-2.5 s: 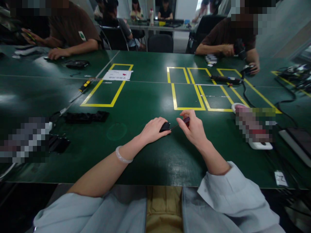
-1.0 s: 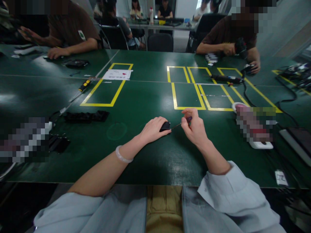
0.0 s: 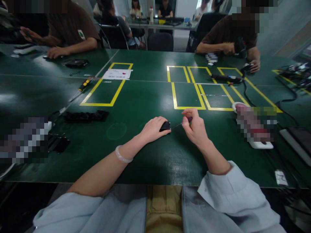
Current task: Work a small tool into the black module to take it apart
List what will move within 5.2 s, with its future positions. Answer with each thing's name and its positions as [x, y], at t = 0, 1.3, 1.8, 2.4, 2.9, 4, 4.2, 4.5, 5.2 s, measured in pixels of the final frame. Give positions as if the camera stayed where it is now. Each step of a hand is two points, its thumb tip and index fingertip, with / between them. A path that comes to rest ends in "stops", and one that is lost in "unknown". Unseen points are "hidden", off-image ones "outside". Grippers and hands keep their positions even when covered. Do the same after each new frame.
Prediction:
right hand: [184, 119]/[183, 114] [182, 118]/[180, 119] [181, 121]/[178, 121] [184, 117]/[182, 114] stops

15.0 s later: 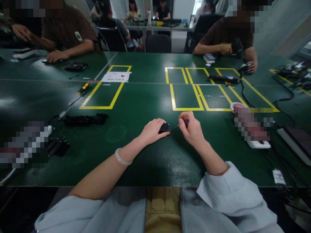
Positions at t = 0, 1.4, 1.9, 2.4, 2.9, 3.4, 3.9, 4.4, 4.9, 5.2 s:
right hand: [180, 120]/[180, 118] [178, 115]/[177, 114] [177, 116]/[177, 115] [173, 118]/[176, 114] [175, 118]/[176, 114] [177, 120]/[177, 114] [173, 123]/[173, 117] [175, 122]/[174, 118] [176, 121]/[176, 121] [178, 120]/[176, 118]

